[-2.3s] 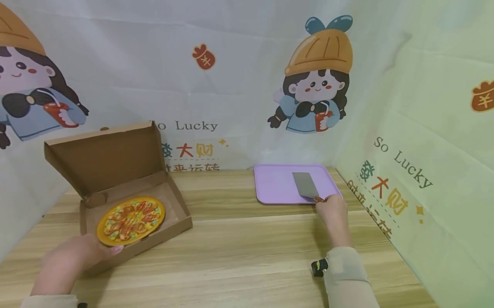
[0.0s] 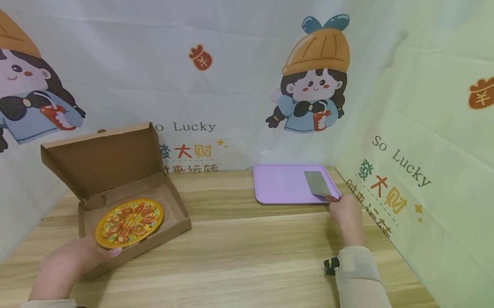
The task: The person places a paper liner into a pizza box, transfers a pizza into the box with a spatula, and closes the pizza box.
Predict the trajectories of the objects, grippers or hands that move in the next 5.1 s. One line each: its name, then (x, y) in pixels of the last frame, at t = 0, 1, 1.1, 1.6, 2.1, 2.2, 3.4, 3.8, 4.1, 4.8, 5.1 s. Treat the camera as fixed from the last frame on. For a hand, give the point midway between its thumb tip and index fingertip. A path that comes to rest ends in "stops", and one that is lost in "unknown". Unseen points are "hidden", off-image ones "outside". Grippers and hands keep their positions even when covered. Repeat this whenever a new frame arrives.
cardboard pizza box: (121, 191) (129, 192) (132, 192) (157, 194) (184, 196) (186, 196) (216, 198) stops
left hand: (113, 246) (119, 247) (121, 247) (141, 249) (161, 252) (162, 252) (185, 253) (186, 250) (184, 245) (184, 243) (185, 240)
right hand: (322, 203) (285, 194) (280, 197) (254, 216) (238, 231) (237, 232) (253, 239) (254, 239) (254, 240) (255, 242) (254, 238)

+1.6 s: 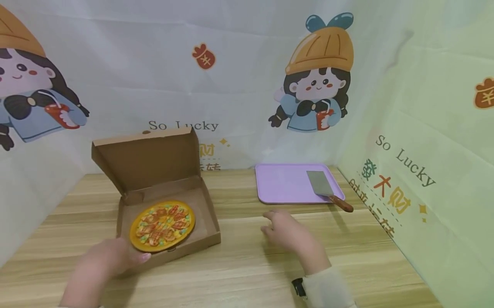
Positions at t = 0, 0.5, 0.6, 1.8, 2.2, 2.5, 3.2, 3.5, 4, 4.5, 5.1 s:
cardboard pizza box: (160, 192) (187, 195) (189, 195) (219, 197) (220, 196) stops
left hand: (145, 248) (164, 250) (165, 250) (188, 251) (188, 249) (187, 244) (187, 242) (188, 239) (189, 233) (169, 141) (172, 132)
right hand: (256, 216) (240, 230) (240, 232) (255, 239) (257, 239) (257, 239) (258, 242) (256, 238) (256, 214) (259, 151) (251, 136)

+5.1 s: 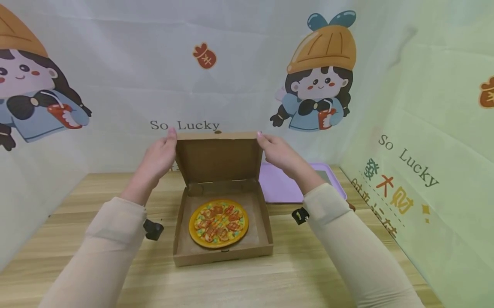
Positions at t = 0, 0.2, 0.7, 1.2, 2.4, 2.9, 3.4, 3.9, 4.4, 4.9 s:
cardboard pizza box: (221, 192) (221, 192) (221, 194) (221, 195) (221, 212) (223, 216) stops
left hand: (173, 132) (173, 130) (173, 137) (173, 153) (181, 216) (183, 238) (182, 241) (187, 238) (196, 231) (204, 235)
right hand: (252, 136) (252, 135) (254, 141) (256, 157) (256, 202) (252, 219) (252, 224) (255, 223) (251, 222) (249, 225)

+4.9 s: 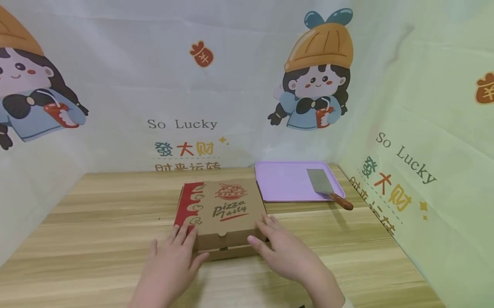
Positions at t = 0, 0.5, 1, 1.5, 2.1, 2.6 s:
left hand: (201, 234) (200, 237) (200, 239) (201, 242) (201, 245) unknown
right hand: (247, 223) (247, 230) (248, 232) (247, 236) (247, 240) unknown

